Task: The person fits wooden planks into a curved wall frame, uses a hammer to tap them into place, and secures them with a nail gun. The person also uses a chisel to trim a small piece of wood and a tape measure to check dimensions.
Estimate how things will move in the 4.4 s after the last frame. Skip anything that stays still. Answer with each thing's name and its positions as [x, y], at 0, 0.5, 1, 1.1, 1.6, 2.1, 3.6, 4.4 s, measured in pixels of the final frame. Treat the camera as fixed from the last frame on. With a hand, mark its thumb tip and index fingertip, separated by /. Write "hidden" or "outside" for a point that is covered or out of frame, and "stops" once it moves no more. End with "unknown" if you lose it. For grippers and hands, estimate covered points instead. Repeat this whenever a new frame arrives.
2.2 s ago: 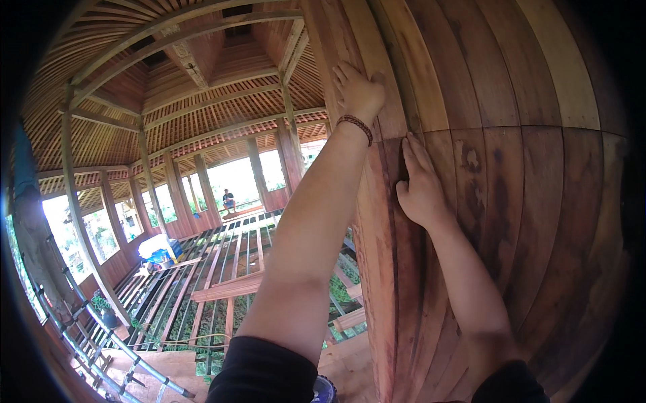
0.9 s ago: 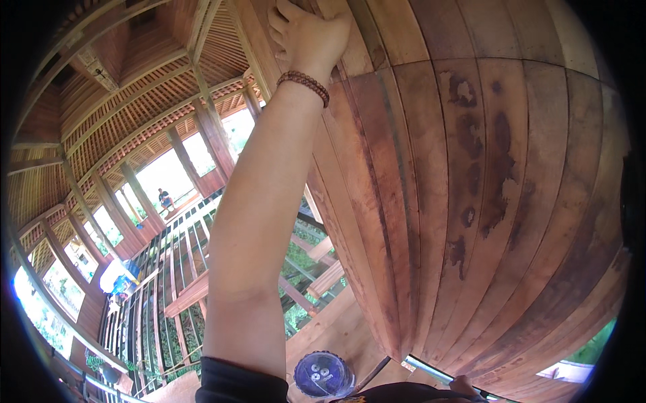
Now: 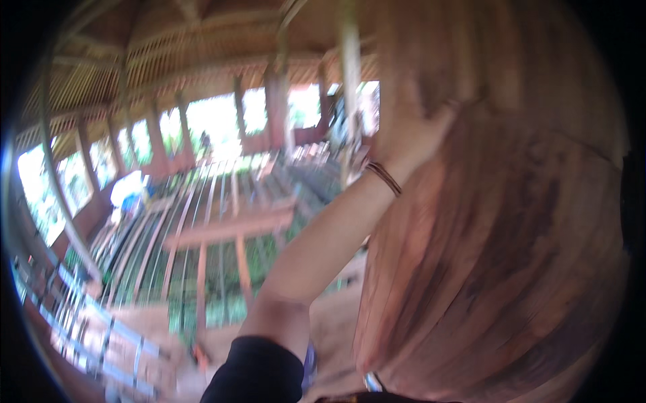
orange pneumatic nail gun: [200, 356] [200, 356] [200, 356] [200, 356] [200, 356] [200, 356] [209, 367] hidden
left hand: [448, 119]/[415, 80] outside outside outside outside outside [202, 356]/[200, 350] [167, 390]/[167, 389]
right hand: [393, 376]/[393, 376] [396, 395]/[397, 395] [323, 386]/[322, 385] [320, 388]/[319, 387] [288, 380]/[287, 378] [320, 363]/[325, 366] [217, 367]/[219, 364] [173, 356]/[178, 357]

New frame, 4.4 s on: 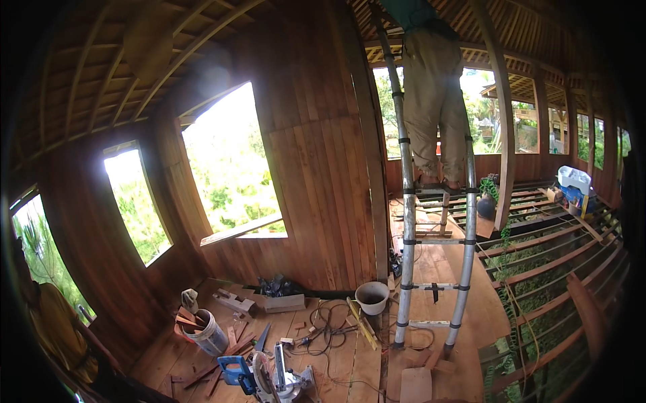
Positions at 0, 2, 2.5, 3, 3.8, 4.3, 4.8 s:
orange pneumatic nail gun: hidden hidden hidden hidden hidden [404, 376] [290, 381]
green coiled air hose: [505, 312] [505, 312] [521, 353] [591, 301] [583, 290] [570, 321] hidden
left hand: [386, 389]/[389, 386] [483, 360]/[487, 357] [492, 398]/[496, 400] [588, 296]/[588, 297] [585, 269]/[589, 273] unknown

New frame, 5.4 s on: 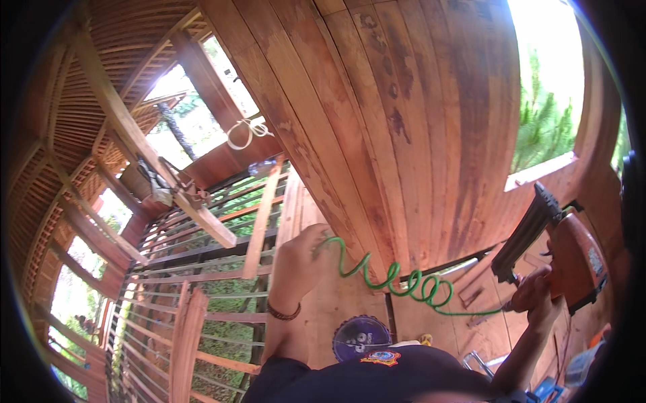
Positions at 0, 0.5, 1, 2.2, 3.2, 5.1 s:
orange pneumatic nail gun: [558, 254] [479, 92] [409, 27] [350, 29] [424, 122] [174, 342]
green coiled air hose: [389, 279] [380, 242] [444, 139] [401, 168] [420, 249] outside
left hand: [320, 243]/[323, 229] [350, 256]/[352, 251] [253, 86]/[229, 82] outside [330, 78]/[308, 61] outside
right hand: [538, 279]/[538, 273] [482, 110]/[472, 92] [407, 34]/[404, 38] [346, 34]/[347, 42] [426, 107]/[417, 100] [166, 332]/[161, 326]

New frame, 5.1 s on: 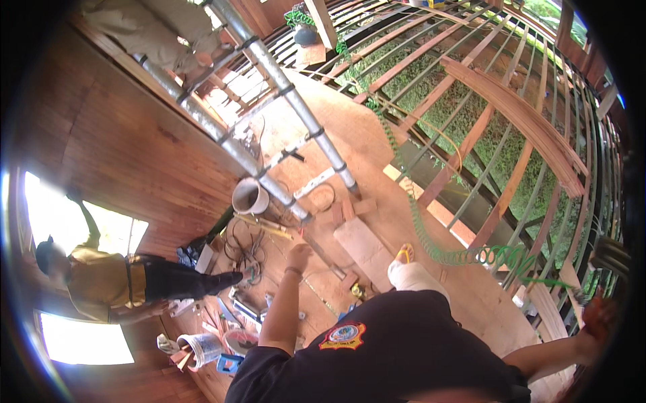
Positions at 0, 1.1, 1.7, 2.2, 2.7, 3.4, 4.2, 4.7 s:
orange pneumatic nail gun: [604, 294] [467, 136] [414, 88] [366, 46] [341, 42] [323, 49] [326, 39] [308, 38]
green coiled air hose: [459, 256] [385, 126] [358, 81] [332, 49] [321, 36] [318, 33] [322, 33] [329, 34]
left hand: [309, 247]/[310, 244] [313, 177]/[314, 179] [326, 122]/[327, 123] [309, 92]/[311, 95] [286, 119]/[288, 123] [281, 56]/[282, 59] [272, 59]/[272, 62] [298, 22]/[298, 24]

